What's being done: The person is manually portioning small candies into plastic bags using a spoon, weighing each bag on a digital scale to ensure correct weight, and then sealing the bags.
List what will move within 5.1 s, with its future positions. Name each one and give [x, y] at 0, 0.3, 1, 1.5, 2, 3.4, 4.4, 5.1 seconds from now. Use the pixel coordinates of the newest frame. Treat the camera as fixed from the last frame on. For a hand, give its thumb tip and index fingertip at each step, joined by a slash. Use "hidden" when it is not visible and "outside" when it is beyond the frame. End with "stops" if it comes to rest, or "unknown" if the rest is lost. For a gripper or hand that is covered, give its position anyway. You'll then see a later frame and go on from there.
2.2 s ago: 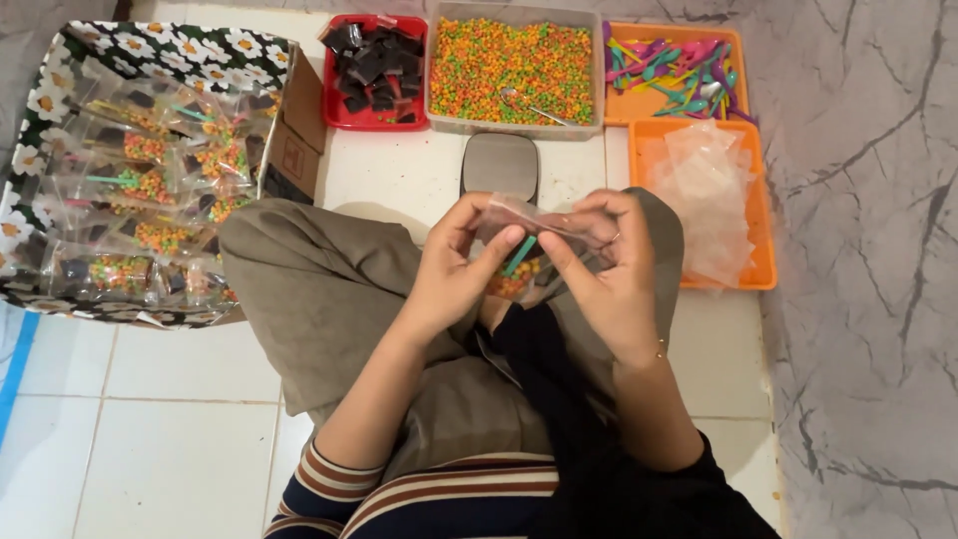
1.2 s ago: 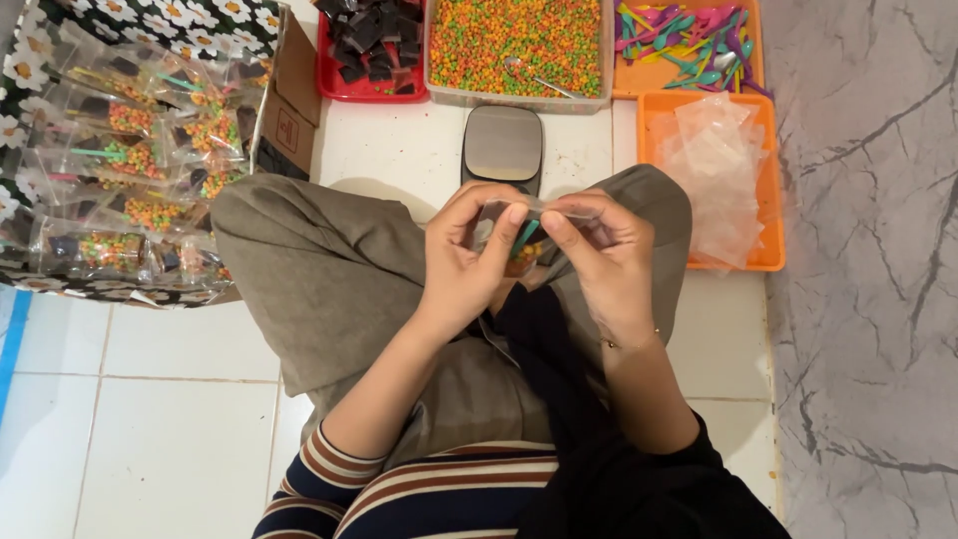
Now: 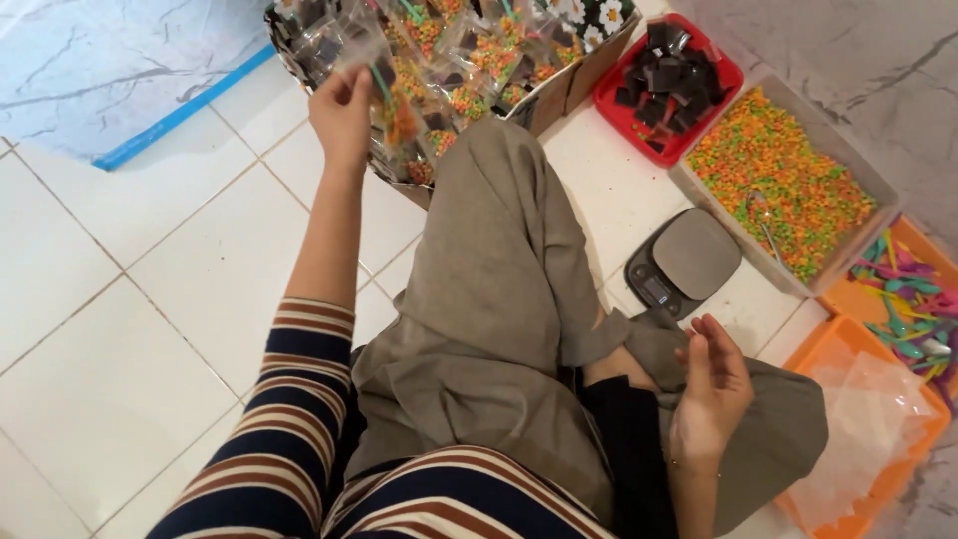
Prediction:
clear candy bag with green spoon and dark sachet: [388, 102] [415, 143] [452, 117] stops
small clear plastic bag: hidden hidden hidden hidden [888, 446] [853, 339] [873, 358] [847, 292]
left hand: [364, 77]/[368, 73] [377, 138]/[366, 107] [743, 237]/[784, 203] [700, 277]/[720, 258] [695, 274]/[713, 260] [801, 364]/[793, 351] [815, 378]/[906, 358] [835, 320]/[893, 278]
right hand: [698, 342]/[707, 320] [693, 338]/[698, 319] [896, 446]/[905, 432] [844, 444]/[868, 445] [892, 443]/[902, 447] [811, 376]/[847, 350] [856, 372]/[865, 370] [860, 314]/[864, 301]

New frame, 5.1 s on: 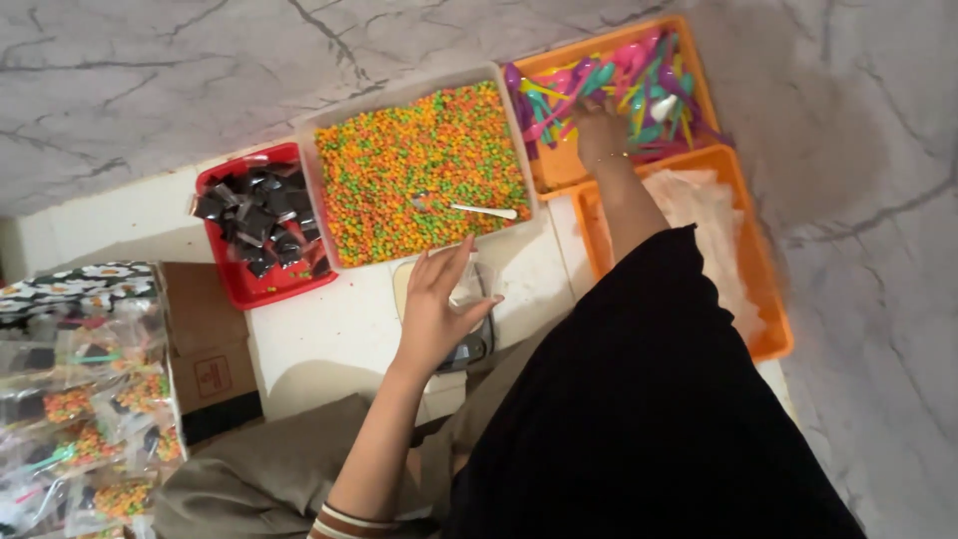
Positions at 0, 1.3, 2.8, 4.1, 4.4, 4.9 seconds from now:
small clear plastic bag: [469, 287] [480, 290] [421, 372] [244, 252] [275, 240] [300, 223]
small teal plastic spoon: hidden [495, 281] [421, 379] [248, 243] [275, 245] [265, 239]
metal spoon: [461, 207] [461, 207] [461, 207] [405, 229] [388, 189] [282, 201]
left hand: [500, 303]/[473, 236] [502, 313]/[451, 253] [464, 383]/[408, 341] [273, 251]/[224, 230] [306, 251]/[254, 220] [333, 232]/[278, 207]
right hand: [584, 125]/[573, 111] [511, 295]/[502, 280] [445, 378]/[441, 365] [417, 212]/[417, 219] [421, 163]/[417, 172] [290, 195]/[284, 189]

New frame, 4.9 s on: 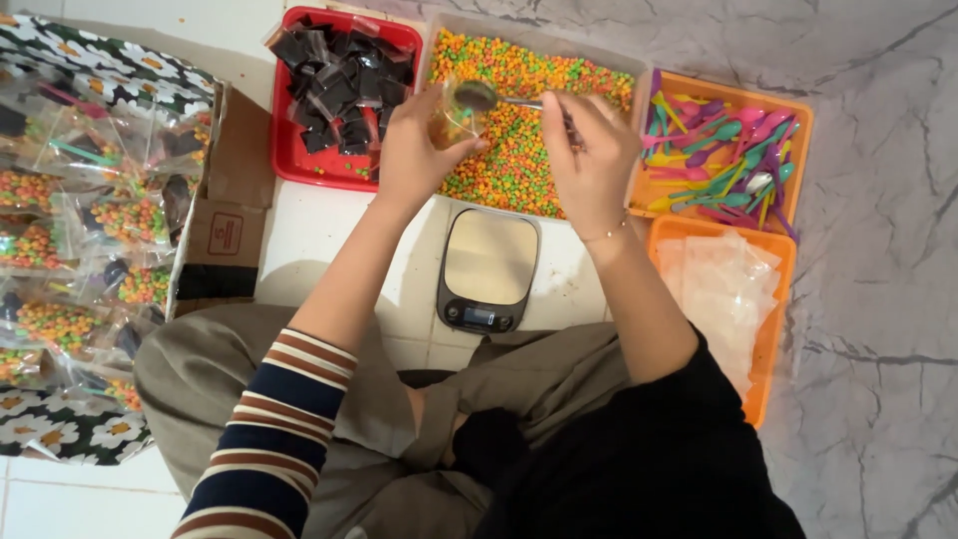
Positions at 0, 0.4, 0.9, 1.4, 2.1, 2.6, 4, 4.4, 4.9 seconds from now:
small clear plastic bag: [454, 120] [412, 111] [434, 116] [467, 123] [438, 125] [460, 126] [473, 123] [470, 127] [477, 230]
small teal plastic spoon: [424, 118] [422, 108] [436, 113] [474, 125] [443, 116] [461, 124] hidden hidden hidden
metal spoon: [512, 100] [485, 131] [527, 128] [517, 105] [504, 172] [535, 101] [547, 111] [551, 112] [546, 182]
left hand: [481, 148]/[441, 88] [443, 128]/[413, 87] [456, 146]/[423, 77] [491, 151]/[455, 87] [465, 149]/[422, 88] [483, 152]/[442, 94] [492, 151]/[447, 98] [493, 148]/[451, 94] [520, 238]/[470, 170]
right hand: [547, 104]/[548, 95] [517, 136]/[510, 135] [585, 124]/[574, 125] [549, 100]/[543, 98] [551, 163]/[542, 169] [606, 86]/[588, 89] [603, 103]/[585, 105] [605, 126]/[595, 118] [585, 180]/[591, 166]

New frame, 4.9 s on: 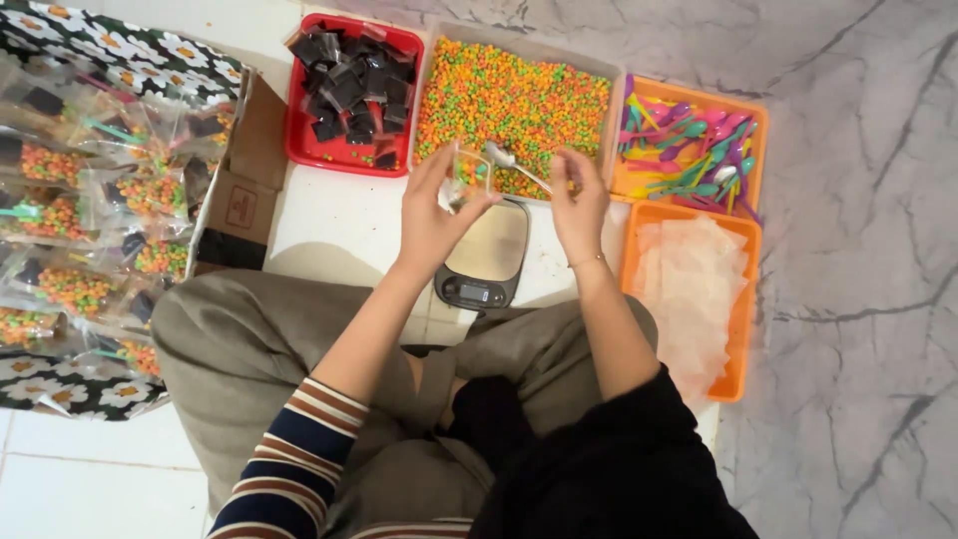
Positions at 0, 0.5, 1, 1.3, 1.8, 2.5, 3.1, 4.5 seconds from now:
small clear plastic bag: [465, 177] [446, 277] [479, 309] [486, 263] [483, 252] [483, 252] [483, 252] [247, 192]
small teal plastic spoon: hidden [472, 248] [510, 275] [511, 250] hidden hidden hidden [210, 175]
left hand: [501, 202]/[458, 141] [465, 280]/[438, 238] [448, 338]/[385, 255] [316, 329]/[256, 301] [352, 322]/[312, 280] [360, 307]/[327, 270] [352, 302]/[325, 264] [262, 198]/[161, 130]
right hand: [554, 161]/[558, 151] [485, 247]/[477, 246] [532, 294]/[528, 291] [532, 261]/[531, 257] [548, 267]/[555, 245] [564, 264]/[571, 241] [534, 240]/[549, 235] [352, 110]/[348, 76]

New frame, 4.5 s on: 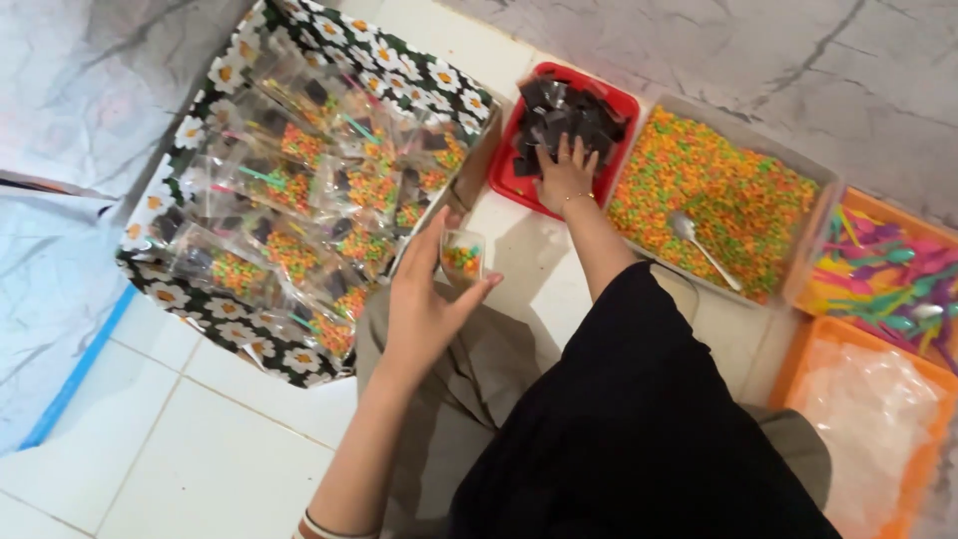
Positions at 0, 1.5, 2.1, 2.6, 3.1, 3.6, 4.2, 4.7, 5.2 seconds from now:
small clear plastic bag: [463, 258] [597, 520] outside outside outside outside [197, 457] [308, 264] hidden
small teal plastic spoon: [469, 253] [621, 505] outside hidden hidden hidden hidden hidden hidden
dark chocolate sachet: hidden [619, 526] outside outside outside outside [242, 315] hidden hidden
left hand: [501, 283]/[447, 206] outside/[610, 480] outside outside outside outside [235, 343]/[232, 306] [291, 234]/[299, 241] [339, 212]/[299, 189]
right hand: [536, 182]/[540, 150] [652, 524]/[638, 523] outside outside outside outside [670, 514]/[691, 476] [663, 467]/[670, 441] [652, 452]/[660, 429]

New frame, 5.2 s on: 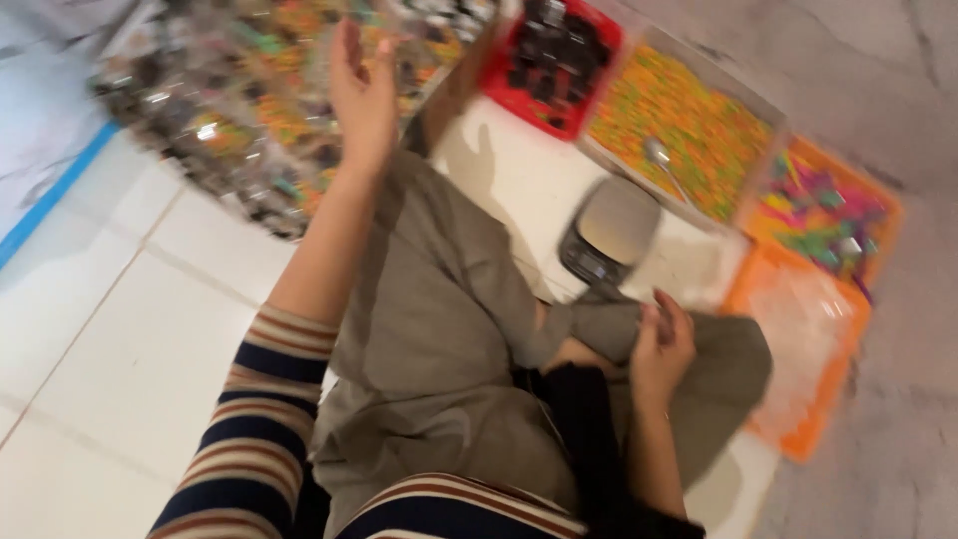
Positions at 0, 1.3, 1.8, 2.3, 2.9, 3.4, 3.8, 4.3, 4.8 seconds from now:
small clear plastic bag: hidden [780, 341] [803, 311] [825, 302] [774, 285] [754, 287] [759, 298] [753, 280] [750, 210]
left hand: [386, 50]/[348, 22] [671, 259]/[671, 237] [764, 362]/[801, 339] [775, 325]/[782, 315] [743, 342]/[734, 329] [746, 320]/[748, 320] [753, 305]/[754, 303] [760, 315]/[797, 256] [755, 244]/[766, 191]
right hand: [648, 313]/[658, 295] [762, 348]/[774, 356] [799, 341]/[809, 336] [792, 327]/[801, 320] [805, 340]/[806, 328] [744, 323]/[757, 322] [732, 320]/[747, 318] [773, 289]/[771, 283] [761, 206]/[760, 198]

